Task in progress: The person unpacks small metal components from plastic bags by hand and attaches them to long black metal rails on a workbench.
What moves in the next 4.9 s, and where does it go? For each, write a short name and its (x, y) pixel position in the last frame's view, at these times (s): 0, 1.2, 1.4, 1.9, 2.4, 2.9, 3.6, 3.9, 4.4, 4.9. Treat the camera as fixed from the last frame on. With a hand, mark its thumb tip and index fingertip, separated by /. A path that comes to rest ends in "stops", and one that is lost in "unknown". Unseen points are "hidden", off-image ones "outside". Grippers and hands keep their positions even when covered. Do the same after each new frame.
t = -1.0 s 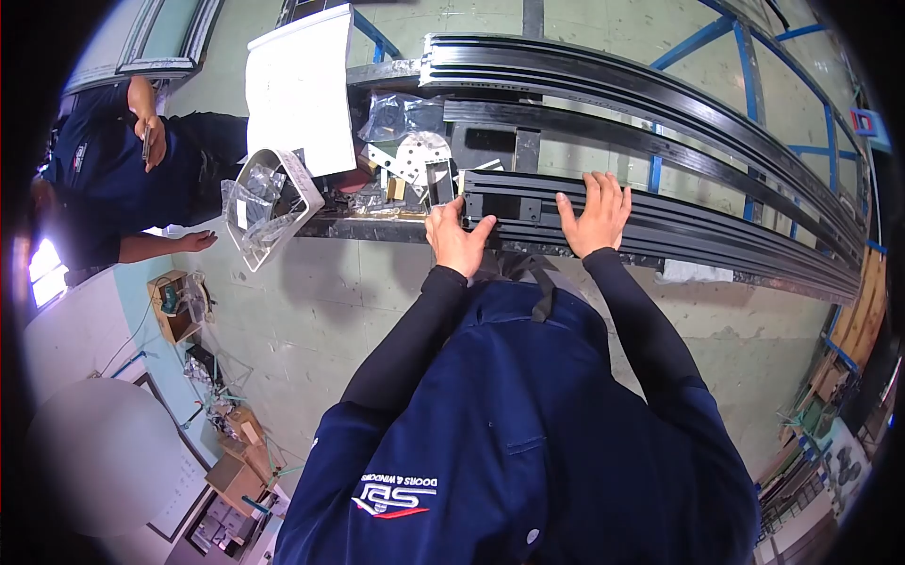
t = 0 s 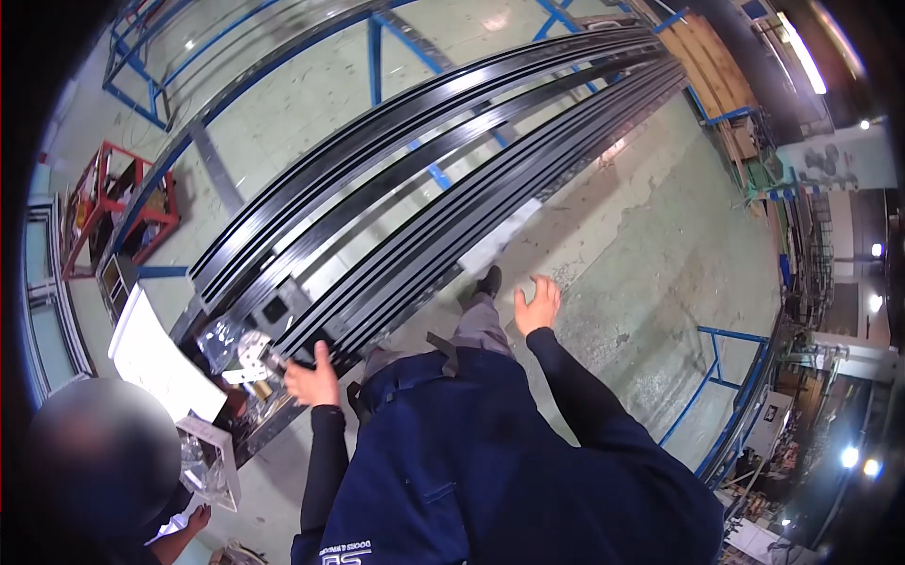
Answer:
long black grooved metal rail with brackets: (523, 172) (614, 120) (617, 122) (594, 134) (576, 135) (572, 130) (575, 132) stops
left hand: (319, 345)/(286, 362) (274, 323)/(264, 355) (293, 316)/(284, 364) (479, 160)/(470, 209) (594, 107)/(576, 126) (586, 123)/(563, 106) (587, 127)/(558, 107) (587, 127)/(558, 107) (578, 106)/(560, 108) (574, 104)/(558, 109)
right hand: (519, 290)/(534, 275) (624, 118)/(604, 80) (622, 116)/(603, 78) (625, 113)/(609, 79) (629, 112)/(612, 78) (620, 103)/(611, 81) (616, 106)/(610, 85) (617, 104)/(612, 84) (621, 75)/(624, 74) (619, 76)/(622, 76)

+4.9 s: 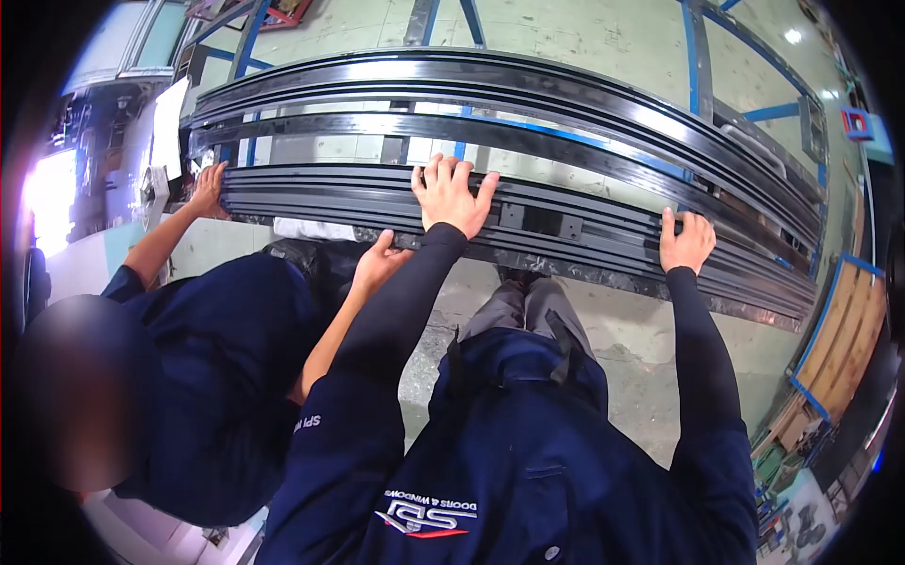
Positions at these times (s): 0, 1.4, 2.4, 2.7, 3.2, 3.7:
left hand: (490, 176)/(467, 165) (515, 266)/(502, 220) (530, 256)/(494, 212) (531, 256)/(495, 212) (532, 262)/(491, 231) (568, 414)/(557, 417)
right hand: (666, 210)/(679, 218) (669, 211)/(681, 222) (663, 213)/(678, 220) (659, 216)/(678, 218) (625, 246)/(649, 205) (583, 237)/(590, 190)

